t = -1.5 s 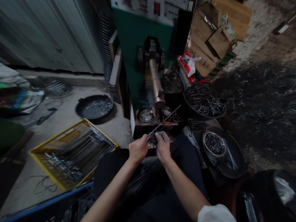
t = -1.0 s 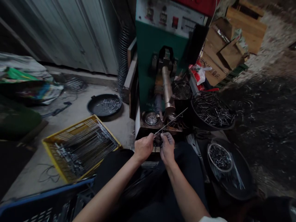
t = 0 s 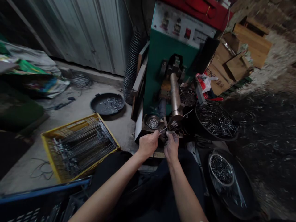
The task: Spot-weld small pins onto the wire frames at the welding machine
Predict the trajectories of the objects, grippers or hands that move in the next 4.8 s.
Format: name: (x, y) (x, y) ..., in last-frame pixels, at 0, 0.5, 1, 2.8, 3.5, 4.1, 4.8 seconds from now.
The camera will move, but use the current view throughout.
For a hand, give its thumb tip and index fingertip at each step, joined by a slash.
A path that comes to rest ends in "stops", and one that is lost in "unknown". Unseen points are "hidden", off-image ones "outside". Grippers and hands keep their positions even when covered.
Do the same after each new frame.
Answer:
rectangular wire frame: (176, 122) (176, 123) (178, 122) (73, 159) hidden hidden hidden
stack of wire frames: hidden hidden hidden (104, 209) (124, 204) (119, 203) (122, 205)
left hand: (158, 135)/(157, 136) (158, 135)/(158, 137) (161, 131)/(160, 133) (70, 167)/(69, 167) (105, 205)/(102, 208) (114, 158)/(111, 159) (114, 138)/(111, 141)
right hand: (167, 132)/(169, 134) (169, 132)/(169, 134) (172, 130)/(172, 131) (148, 192)/(151, 193) (150, 192)/(148, 186) (145, 183)/(141, 183) (147, 198)/(147, 196)

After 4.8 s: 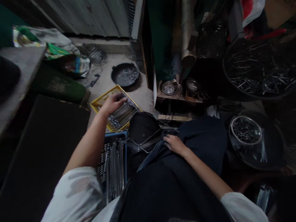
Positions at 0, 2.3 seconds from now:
rectangular wire frame: (143, 126) (146, 120)
left hand: (127, 98)/(127, 101) (120, 145)/(122, 138)
right hand: (164, 143)/(164, 142) (167, 130)/(168, 125)

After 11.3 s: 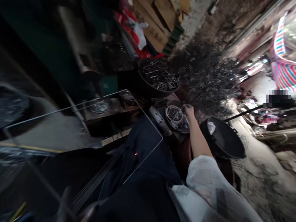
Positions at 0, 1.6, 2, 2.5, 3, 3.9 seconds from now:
rectangular wire frame: hidden (120, 136) (113, 134) (111, 129) (111, 126) (86, 85)
straight metal rod: hidden (147, 136) (118, 130) (115, 127) (116, 125) (95, 89)

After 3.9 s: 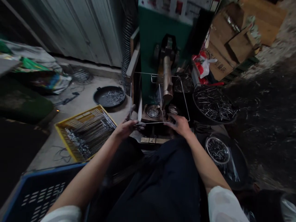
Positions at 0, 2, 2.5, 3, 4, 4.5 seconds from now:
rectangular wire frame: (158, 100) (158, 164) hidden hidden (150, 124) (147, 122)
right hand: (166, 124)/(167, 114) (200, 150)/(195, 156) (220, 151)/(218, 149) (226, 147)/(226, 145) (164, 116)/(164, 119) (161, 112)/(161, 116)

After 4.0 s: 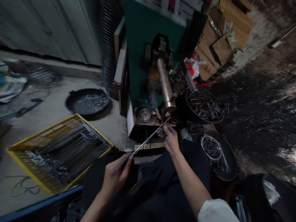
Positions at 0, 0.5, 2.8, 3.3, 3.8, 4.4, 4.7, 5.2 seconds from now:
rectangular wire frame: (150, 137) (147, 136) hidden hidden hidden (168, 125) (168, 122) (166, 116)
right hand: (165, 125)/(164, 127) (162, 122)/(162, 125) (210, 144)/(208, 142) (211, 142)/(210, 142) (177, 141)/(175, 143) (164, 136)/(163, 139) (163, 133)/(163, 136) (162, 127)/(162, 130)

